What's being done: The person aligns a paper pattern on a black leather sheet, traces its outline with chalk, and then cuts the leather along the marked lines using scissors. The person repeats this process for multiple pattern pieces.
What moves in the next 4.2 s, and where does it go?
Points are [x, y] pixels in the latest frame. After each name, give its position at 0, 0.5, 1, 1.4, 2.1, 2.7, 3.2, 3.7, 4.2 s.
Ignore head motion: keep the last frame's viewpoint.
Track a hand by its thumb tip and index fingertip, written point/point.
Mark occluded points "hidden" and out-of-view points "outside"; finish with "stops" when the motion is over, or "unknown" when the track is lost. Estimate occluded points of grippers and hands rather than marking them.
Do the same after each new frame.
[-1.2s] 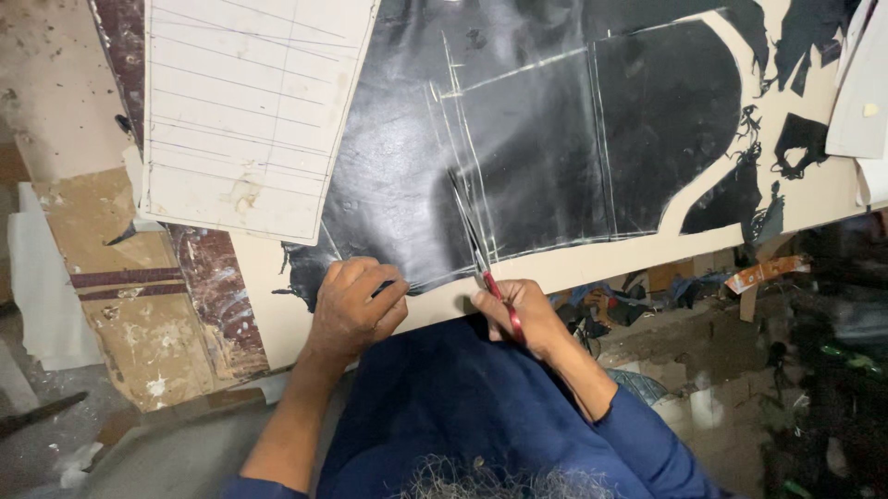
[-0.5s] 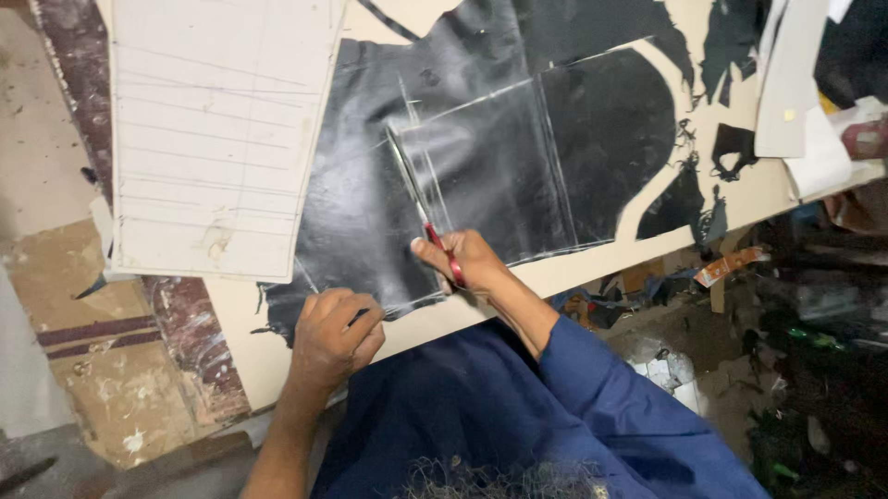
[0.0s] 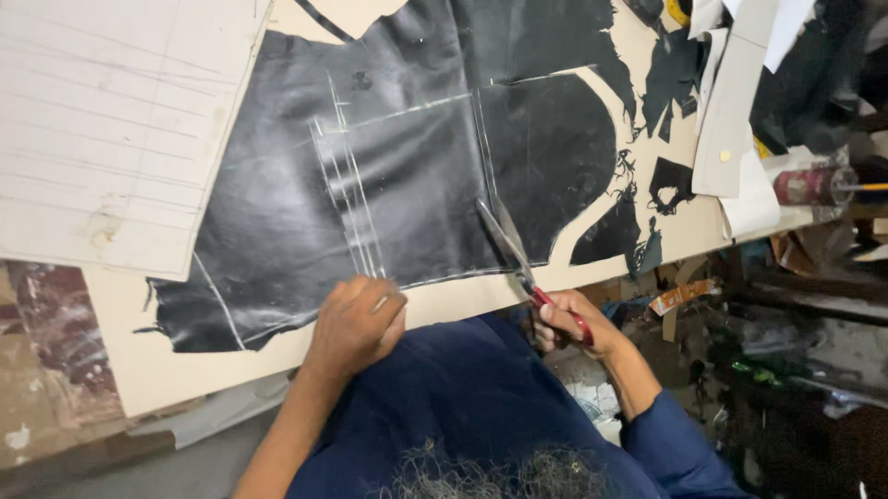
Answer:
red-handled scissors: [529, 280] [608, 288] [577, 275] [591, 272] [578, 269] [573, 269] [590, 265] [548, 270] [515, 267]
chalk-marked black leather sheet: [423, 180] [452, 160] [456, 181] [461, 184] [460, 185] [463, 191] [454, 186] stops
left hand: [403, 312]/[401, 301] [485, 280]/[485, 269] [510, 286]/[505, 283] [510, 275]/[505, 267] [514, 281]/[514, 278] [509, 283]/[504, 278] [504, 278]/[501, 275] [512, 286]/[507, 283] [509, 284]/[504, 283]
right hand: [539, 308]/[544, 325] [637, 303]/[640, 308] [608, 289]/[609, 292] [630, 283]/[633, 283] [605, 287]/[613, 277] [597, 289]/[613, 280] [617, 279]/[629, 276] [572, 283]/[581, 279] [546, 283]/[558, 277]

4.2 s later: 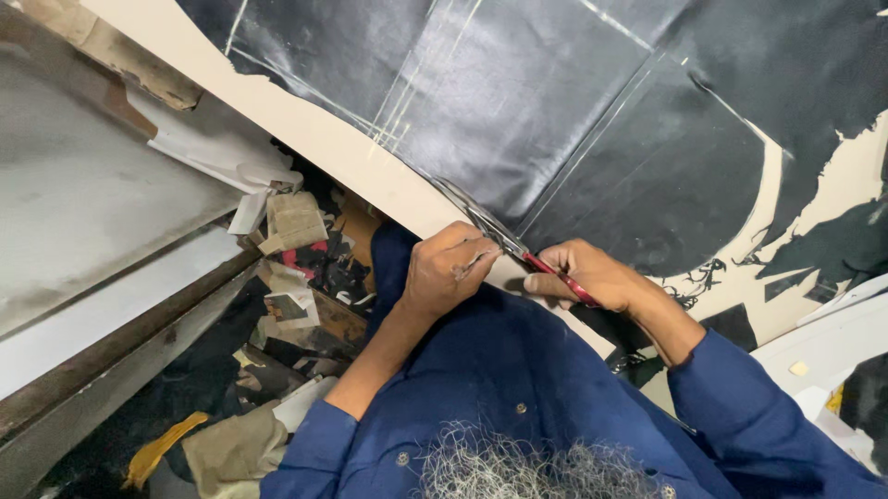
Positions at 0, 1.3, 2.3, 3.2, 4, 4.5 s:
red-handled scissors: [518, 248] [719, 176] [722, 111] [698, 75] [626, 16] outside
chalk-marked black leather sheet: [548, 111] [573, 60] [599, 39] [564, 53] [569, 41] [557, 45]
left hand: [496, 249]/[494, 243] [587, 172]/[591, 123] [595, 135]/[601, 119] [585, 135]/[591, 131] [584, 136]/[591, 130] [582, 143]/[589, 137]
right hand: [527, 288]/[541, 295] [698, 216]/[712, 238] [733, 157]/[776, 161] [701, 127]/[757, 119] [624, 72]/[688, 62] [594, 54]/[664, 43]

